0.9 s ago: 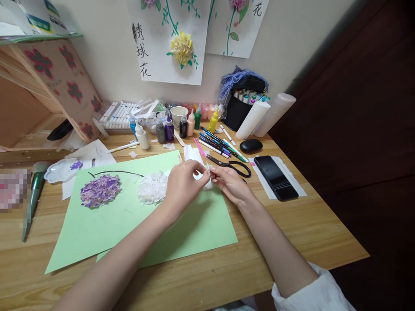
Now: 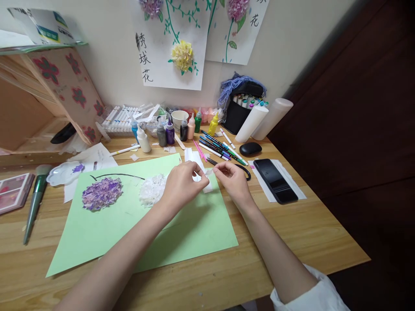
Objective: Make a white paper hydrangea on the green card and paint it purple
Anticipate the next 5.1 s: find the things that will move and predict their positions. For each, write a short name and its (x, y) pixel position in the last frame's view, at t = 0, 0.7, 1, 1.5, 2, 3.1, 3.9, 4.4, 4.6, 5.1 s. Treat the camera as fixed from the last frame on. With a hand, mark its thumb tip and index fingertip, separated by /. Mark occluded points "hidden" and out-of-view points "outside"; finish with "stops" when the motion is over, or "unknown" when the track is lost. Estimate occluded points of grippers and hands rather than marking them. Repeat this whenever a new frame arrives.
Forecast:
wooden craft stick: (180, 161) (180, 161) (180, 161) (181, 178) (184, 180) (173, 204) (178, 201) (171, 209) (172, 206) (173, 203)
small white tissue piece: (209, 172) (222, 162) (206, 174) (152, 198) (162, 209) (162, 210) (161, 208) (161, 209) (161, 207) hidden
left hand: (202, 177)/(202, 179) (196, 174)/(197, 177) (204, 174)/(203, 179) (151, 199)/(151, 201) (155, 212)/(159, 214) (157, 216)/(158, 220) (154, 212)/(158, 213) (155, 210)/(157, 213) (156, 209)/(157, 213) (159, 215)/(148, 225)
right hand: (212, 169)/(214, 171) (224, 159)/(226, 162) (207, 170)/(208, 174) (191, 185)/(187, 182) (201, 179)/(199, 178) (189, 202)/(184, 204) (196, 196)/(191, 197) (192, 204)/(184, 206) (190, 203)/(184, 206) (190, 200)/(183, 202)

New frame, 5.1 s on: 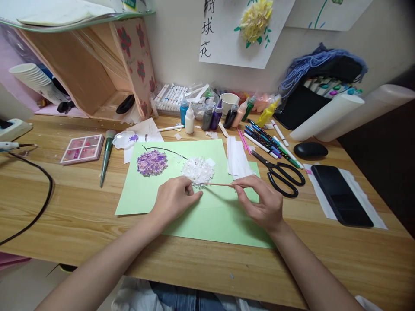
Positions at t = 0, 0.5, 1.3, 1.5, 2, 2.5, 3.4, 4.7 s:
wooden craft stick: (230, 185) (226, 187) (223, 187) (245, 171) (280, 143) (291, 145) (285, 155) (261, 161)
small white tissue piece: hidden hidden hidden hidden hidden (252, 163) (259, 161) (240, 171)
left hand: (198, 192)/(188, 198) (198, 192)/(187, 199) (198, 192)/(185, 199) (197, 191)/(185, 197) (231, 172)/(230, 172) (248, 161)/(249, 164) (259, 159)/(258, 163) (236, 169)/(237, 173)
right hand: (238, 187)/(232, 187) (232, 190)/(223, 190) (231, 190)/(223, 191) (263, 171)/(260, 172) (285, 154)/(287, 153) (277, 158)/(277, 159) (264, 158)/(259, 161) (241, 171)/(235, 174)

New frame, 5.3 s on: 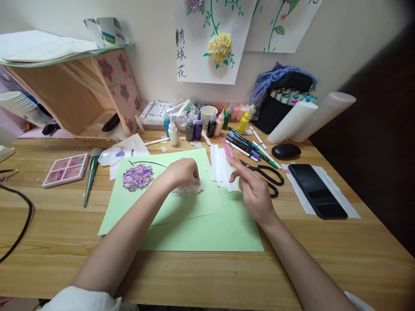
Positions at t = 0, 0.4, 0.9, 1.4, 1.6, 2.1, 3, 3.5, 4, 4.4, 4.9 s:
wooden craft stick: (232, 162) (251, 182) (222, 191) (219, 191) (218, 191) (215, 182) (214, 184) (219, 183) (220, 181) (215, 184) (214, 189)
small white tissue piece: (210, 182) (204, 184) (198, 187) hidden hidden hidden hidden hidden hidden hidden hidden
left hand: (196, 184)/(196, 184) (193, 183)/(196, 182) (195, 184)/(197, 183) (169, 172)/(164, 188) (180, 197)/(171, 211) (184, 209)/(175, 220) (184, 211)/(174, 221) (184, 211)/(173, 219) (185, 207)/(174, 218) (185, 205)/(178, 215) (190, 199)/(196, 187)
right hand: (239, 174)/(231, 161) (257, 167)/(236, 182) (213, 181)/(211, 191) (211, 181)/(207, 191) (209, 181)/(207, 193) (206, 170)/(205, 186) (205, 172)/(205, 188) (212, 170)/(211, 186) (213, 167)/(211, 185) (206, 171)/(205, 187) (204, 178)/(205, 194)

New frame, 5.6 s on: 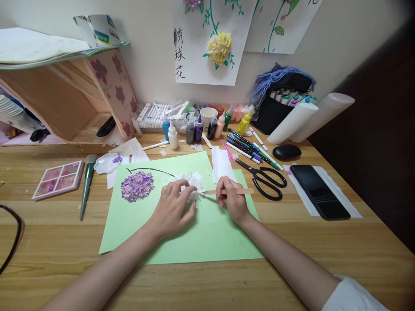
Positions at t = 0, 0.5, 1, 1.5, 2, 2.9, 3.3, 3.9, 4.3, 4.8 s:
wooden craft stick: (228, 192) (233, 205) (235, 208) (222, 197) (217, 190) (223, 183) (226, 190) (222, 193) (226, 191) (221, 192)
left hand: (192, 202)/(196, 191) (204, 190)/(202, 198) (195, 187)/(197, 191) (199, 190)/(199, 193) (206, 218)/(201, 230) (209, 224)/(199, 239) (209, 222)/(200, 237) (212, 229)/(201, 242) (211, 232)/(200, 244) (211, 232)/(200, 244)
right hand: (224, 176)/(219, 196) (231, 192)/(222, 211) (232, 196)/(222, 211) (208, 188)/(211, 187) (202, 191)/(208, 190) (234, 179)/(215, 188) (225, 177)/(214, 197) (216, 181)/(211, 200) (225, 176)/(216, 198) (220, 179)/(214, 200)

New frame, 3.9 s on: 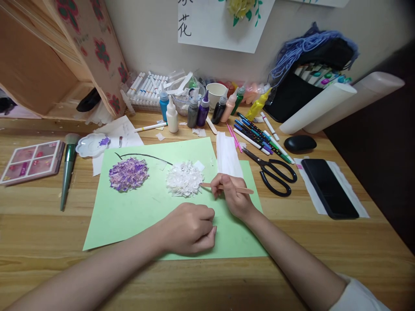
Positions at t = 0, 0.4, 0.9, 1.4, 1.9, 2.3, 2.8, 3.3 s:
wooden craft stick: (227, 187) (233, 186) (227, 187) (214, 167) (222, 140) (226, 151) (232, 148) (393, 117)
green card with paper hydrangeas: (156, 187) (156, 187) (156, 187) (156, 187) (156, 187) (158, 188) (152, 187) (203, 141)
left hand: (212, 226)/(200, 239) (211, 228)/(198, 240) (211, 228)/(198, 240) (208, 231)/(196, 240) (175, 178)/(173, 185) (159, 166)/(159, 168) (141, 137)/(143, 141) (80, 44)/(119, 88)
right hand: (221, 174)/(213, 194) (233, 169)/(219, 193) (226, 172)/(216, 194) (202, 168)/(204, 165) (215, 142)/(213, 143) (214, 152)/(217, 149) (217, 143)/(228, 146) (342, 98)/(372, 114)

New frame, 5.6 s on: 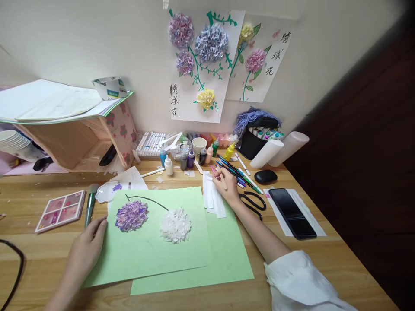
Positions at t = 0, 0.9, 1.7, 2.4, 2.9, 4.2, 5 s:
wooden craft stick: (221, 176) (250, 202) (250, 206) (249, 208) (247, 208) (247, 205) (250, 202)
left hand: (106, 220)/(108, 218) (229, 196)/(230, 197) (228, 196)/(227, 198) (229, 197)/(228, 199) (228, 197)/(227, 198) (226, 200)/(226, 201) (219, 198)/(220, 198)
right hand: (213, 177)/(216, 178) (231, 192)/(240, 198) (231, 195)/(241, 201) (230, 195)/(239, 204) (228, 197)/(238, 204) (228, 198)/(238, 202) (234, 194)/(243, 199)

